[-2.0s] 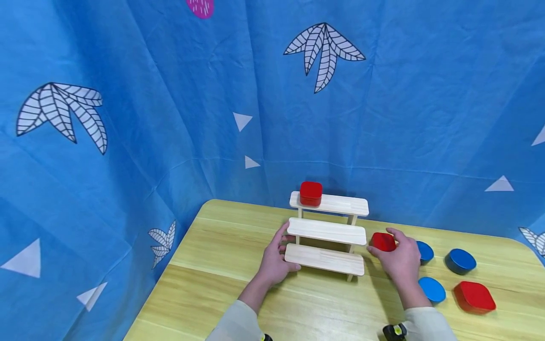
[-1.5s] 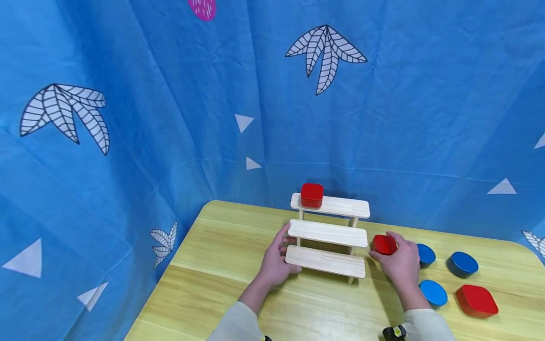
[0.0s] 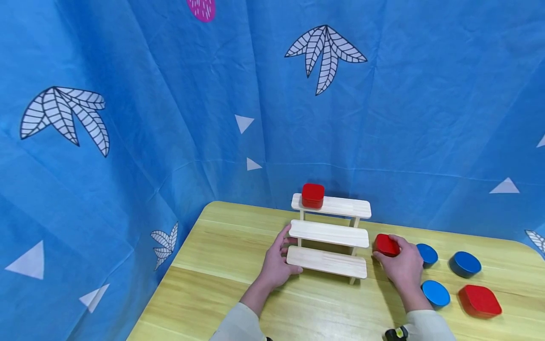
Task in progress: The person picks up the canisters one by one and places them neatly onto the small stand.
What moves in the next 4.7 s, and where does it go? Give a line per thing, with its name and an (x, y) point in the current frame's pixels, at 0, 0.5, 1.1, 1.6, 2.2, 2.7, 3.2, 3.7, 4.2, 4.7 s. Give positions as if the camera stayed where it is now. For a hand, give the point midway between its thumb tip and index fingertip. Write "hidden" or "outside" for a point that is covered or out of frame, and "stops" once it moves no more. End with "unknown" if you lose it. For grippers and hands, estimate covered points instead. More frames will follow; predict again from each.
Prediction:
red square canister: (386, 245) (388, 243) (390, 237) (390, 232) (390, 227) (390, 225) (390, 223) (388, 220) (386, 219) (385, 215)
right hand: (384, 244) (386, 241) (387, 235) (387, 229) (388, 224) (388, 222) (387, 220) (386, 218) (384, 216) (384, 213)

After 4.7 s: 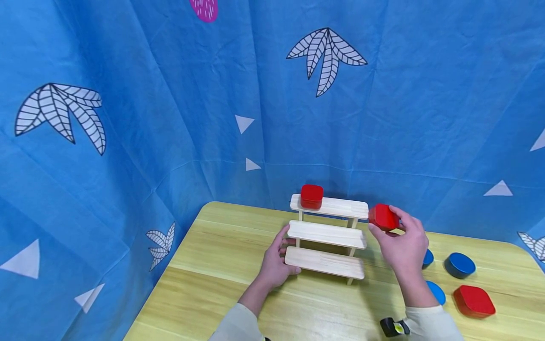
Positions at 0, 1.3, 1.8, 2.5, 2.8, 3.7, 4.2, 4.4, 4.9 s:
red square canister: (383, 217) (375, 211) (369, 207) (361, 205) (358, 203) (353, 202) stops
right hand: (381, 214) (374, 208) (368, 204) (359, 202) (356, 201) (350, 200) (353, 202) (356, 204) (360, 208)

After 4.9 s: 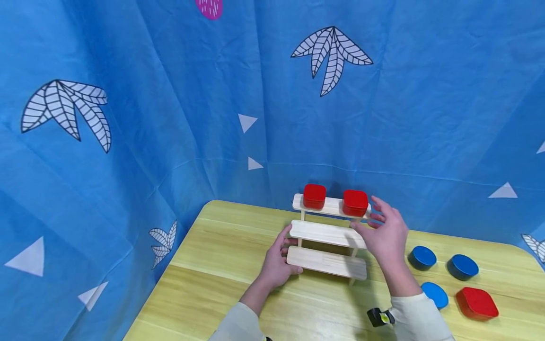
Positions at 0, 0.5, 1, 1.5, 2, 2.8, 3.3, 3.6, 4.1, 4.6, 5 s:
right hand: (363, 209) (366, 212) (371, 218) (377, 227) (381, 234) (388, 241) (396, 247) (401, 251) (409, 258) (418, 262) (424, 266)

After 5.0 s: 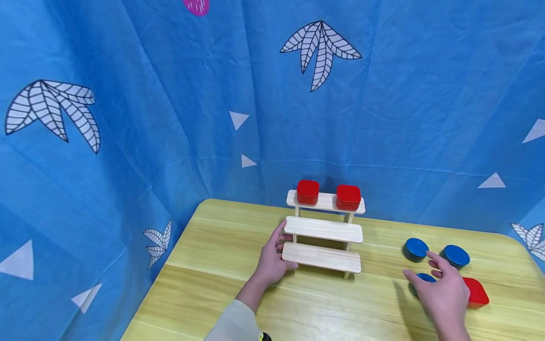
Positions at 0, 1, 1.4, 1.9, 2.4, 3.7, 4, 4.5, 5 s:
blue round canister: (423, 282) (423, 282) (423, 282) (422, 284) (421, 283) (413, 273) (411, 271) (409, 270) (404, 266)
right hand: (417, 258) (421, 270) (418, 273) (415, 278) (416, 278) (411, 268) (410, 265) (408, 264) (403, 262)

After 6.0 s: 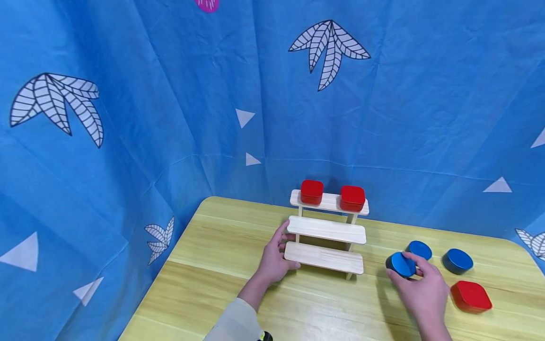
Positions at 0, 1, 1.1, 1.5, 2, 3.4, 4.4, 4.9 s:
blue round canister: (401, 265) (396, 258) (395, 257) (389, 252) (383, 248) (360, 242) (344, 236) (337, 232)
right hand: (398, 260) (391, 253) (390, 252) (385, 247) (378, 244) (357, 238) (341, 232) (334, 230)

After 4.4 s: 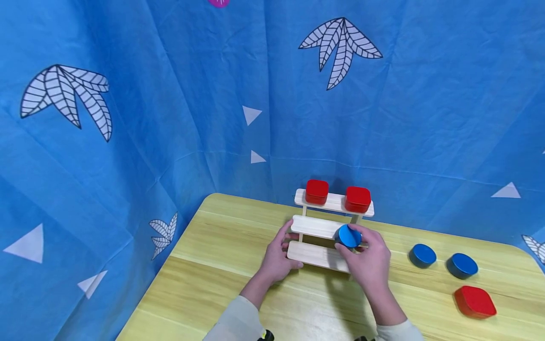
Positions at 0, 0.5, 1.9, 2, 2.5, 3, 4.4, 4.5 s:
blue round canister: (348, 237) (341, 233) (322, 225) (321, 224) (317, 222) stops
right hand: (345, 233) (338, 230) (318, 222) (317, 222) (313, 220) stops

